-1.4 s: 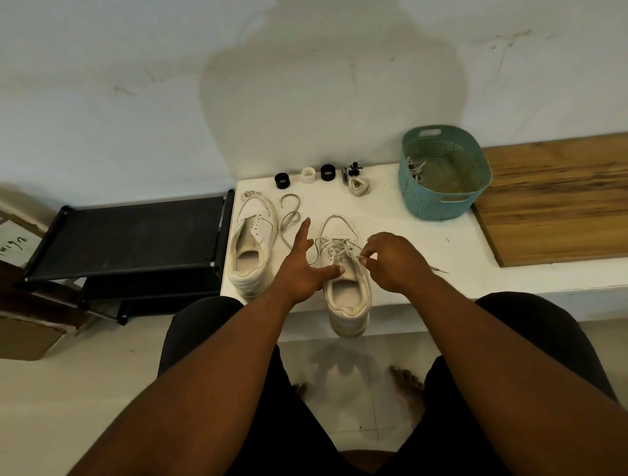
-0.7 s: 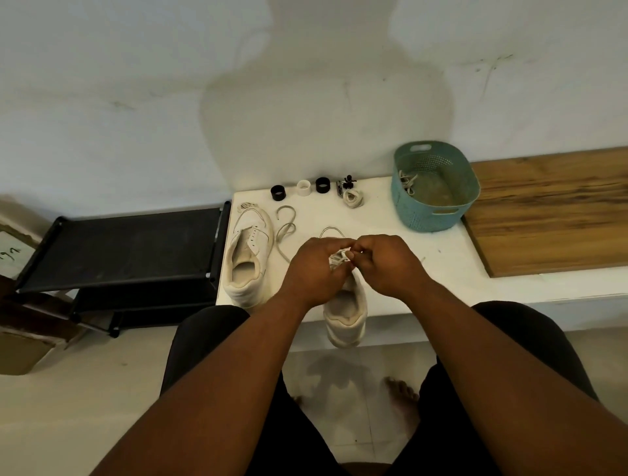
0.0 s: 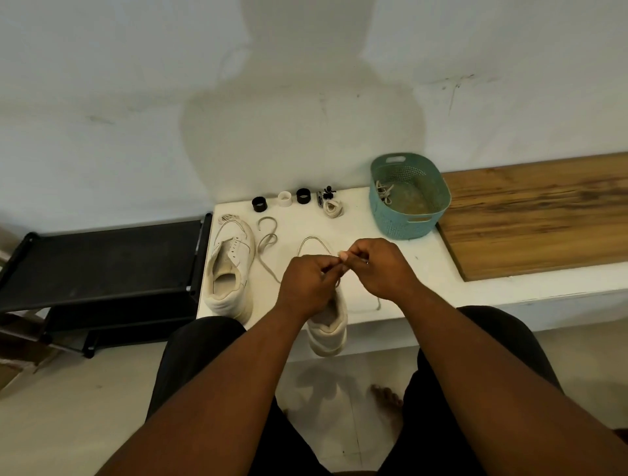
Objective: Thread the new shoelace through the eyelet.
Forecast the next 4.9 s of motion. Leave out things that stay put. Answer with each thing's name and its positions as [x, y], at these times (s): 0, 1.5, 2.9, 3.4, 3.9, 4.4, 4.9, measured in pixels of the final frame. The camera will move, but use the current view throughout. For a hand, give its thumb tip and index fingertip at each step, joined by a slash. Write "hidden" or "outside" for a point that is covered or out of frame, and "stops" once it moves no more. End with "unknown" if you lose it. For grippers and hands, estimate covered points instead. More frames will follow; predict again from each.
white sneaker: [328, 306] [320, 296] [318, 305] [318, 300] [318, 296] stops
off-white shoelace: [341, 258] [310, 270] [303, 279] [304, 278] [302, 275] stops
left hand: [346, 264]/[345, 272] [310, 291]/[305, 291] [299, 289]/[301, 290] [299, 287]/[301, 287] [282, 272]/[287, 277] [300, 287]/[293, 300] [301, 281]/[294, 282]
right hand: [340, 253]/[346, 264] [321, 268]/[321, 249] [310, 286]/[305, 281] [308, 289]/[309, 288] [315, 303]/[316, 258] [317, 303]/[339, 250] [315, 302]/[342, 253]

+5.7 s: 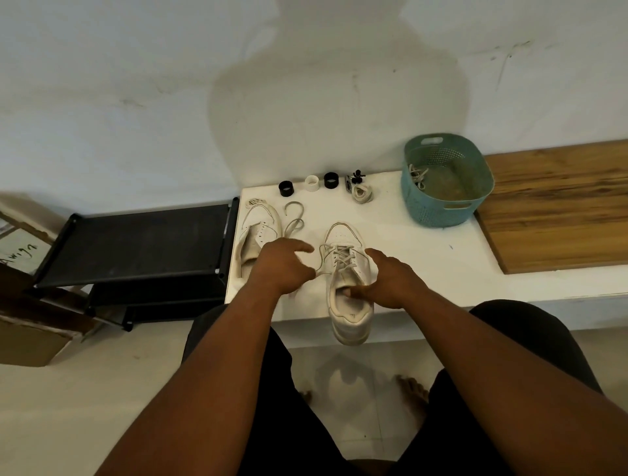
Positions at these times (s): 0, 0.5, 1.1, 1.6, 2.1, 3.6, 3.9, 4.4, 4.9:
off-white shoelace: [329, 261] [338, 256] [327, 238] [334, 251] [334, 219] [350, 250] stops
left hand: [315, 272]/[310, 252] [319, 250]/[320, 224] [325, 216]/[329, 205] [339, 207]/[342, 199] [300, 215]/[297, 215] [339, 246]/[343, 249] [340, 250]/[342, 250] [340, 256]/[340, 257] [342, 253]/[344, 257]
right hand: [342, 292]/[366, 250] [350, 263]/[353, 228] [329, 228]/[327, 236] [332, 234]/[334, 243] [365, 212]/[367, 216] [341, 255]/[355, 245] [354, 255]/[358, 245] [353, 254]/[356, 247] [361, 250]/[355, 249]

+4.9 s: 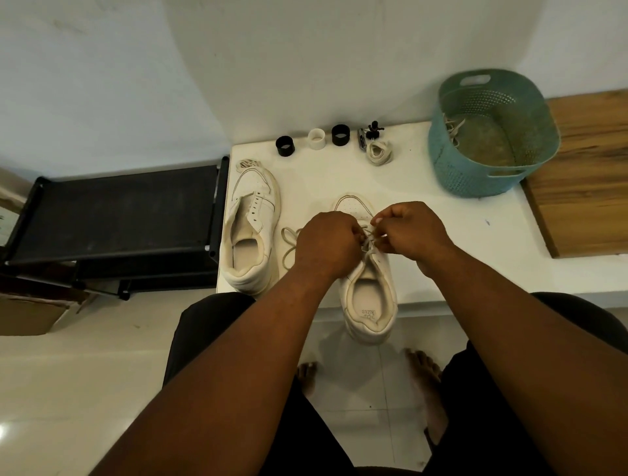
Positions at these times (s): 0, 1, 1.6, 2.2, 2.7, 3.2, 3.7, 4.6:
off-white shoelace: [368, 236] [379, 233] [376, 230] [379, 229] [378, 229] [377, 232] [384, 225] [372, 198]
left hand: [355, 234]/[357, 238] [361, 240]/[352, 208] [364, 240]/[346, 208] [363, 238]/[345, 206] [365, 240]/[345, 207] [367, 239]/[347, 207] [365, 239]/[350, 209] [352, 198]/[357, 199]
right hand: [380, 230]/[371, 229] [427, 194]/[426, 197] [401, 226]/[407, 222] [413, 223]/[416, 204] [398, 230]/[393, 204] [388, 241]/[383, 221] [409, 230]/[412, 230] [389, 197]/[391, 196]

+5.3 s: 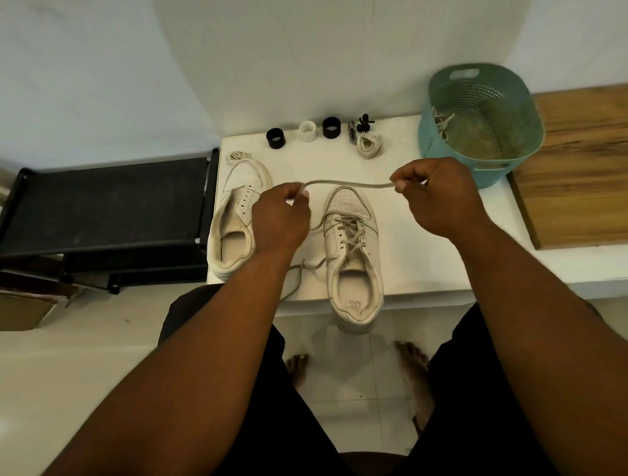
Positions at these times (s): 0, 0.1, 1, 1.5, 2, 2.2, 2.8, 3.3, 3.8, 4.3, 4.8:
off-white shoelace: [347, 184] [349, 194] [356, 188] [344, 216] [341, 229] [341, 229] [338, 230] [335, 222] [324, 225] [316, 210] [316, 230]
left hand: [306, 194]/[302, 186] [335, 199]/[325, 165] [338, 202]/[332, 201] [351, 230]/[332, 225] [328, 236]/[321, 206] [328, 236]/[320, 207] [332, 228]/[327, 236] [320, 216]/[319, 216] [298, 195]/[300, 206] [287, 186]/[293, 192] [228, 167]/[238, 179]
right hand: [398, 181]/[392, 180] [380, 192]/[372, 187] [389, 155]/[384, 153] [352, 214]/[349, 214] [356, 230]/[348, 228] [359, 234]/[351, 234] [347, 230]/[344, 226] [341, 266]/[360, 201] [336, 268]/[366, 203] [335, 270]/[365, 204] [341, 266]/[375, 196]

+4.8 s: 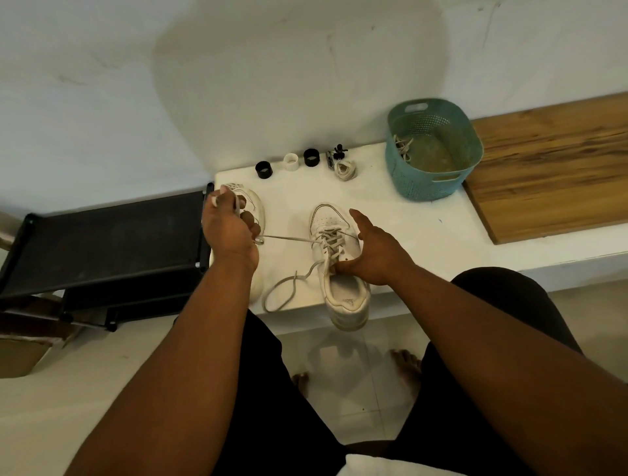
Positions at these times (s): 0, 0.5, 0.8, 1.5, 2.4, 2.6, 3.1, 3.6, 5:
off-white shoelace: [304, 239] [293, 263] [316, 227] [317, 223] [334, 238] [332, 237] [332, 237] [337, 237] [339, 236]
left hand: [227, 193]/[236, 201] [263, 190]/[262, 216] [303, 205]/[319, 222] [299, 219]/[284, 190] [332, 231]/[331, 243] [327, 235]/[325, 247] [330, 235]/[329, 242] [334, 241]/[332, 250] [336, 241]/[337, 245]
right hand: [328, 270]/[352, 209] [339, 249]/[350, 206] [343, 219]/[333, 210] [331, 218]/[335, 223] [351, 238]/[330, 235] [336, 247]/[328, 239] [337, 252]/[335, 236] [349, 250]/[346, 236] [351, 253]/[345, 229]

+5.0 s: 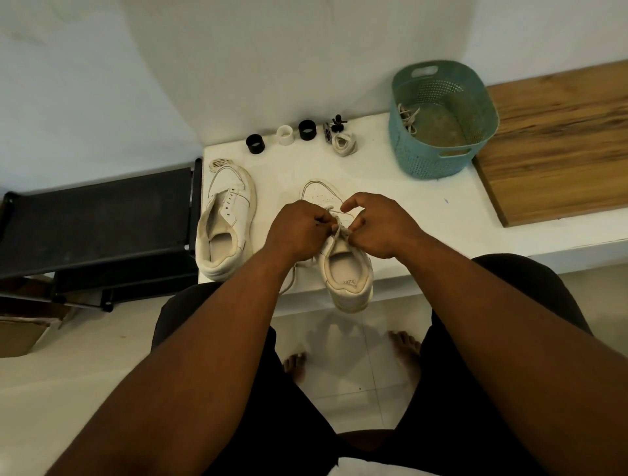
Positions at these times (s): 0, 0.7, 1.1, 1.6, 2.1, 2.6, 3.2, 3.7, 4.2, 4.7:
off-white shoelace: [336, 218] [339, 219] [344, 217] [331, 220] [330, 220] [330, 221] [339, 219] [346, 200] [350, 206] [332, 189]
left hand: [332, 224]/[333, 228] [332, 220]/[335, 222] [341, 248]/[330, 195] [334, 251]/[315, 181] [330, 251]/[311, 186] [332, 253]/[312, 188] [331, 251]/[312, 189] [346, 205]/[348, 189] [348, 199]/[353, 186] [294, 189]/[288, 166]
right hand: [348, 237]/[341, 211] [352, 229]/[344, 226] [374, 192]/[367, 191] [342, 222]/[345, 219] [344, 222]/[344, 221] [344, 225]/[342, 219] [360, 218]/[364, 216] [347, 185]/[349, 203] [350, 195]/[353, 183] [368, 179]/[367, 178]

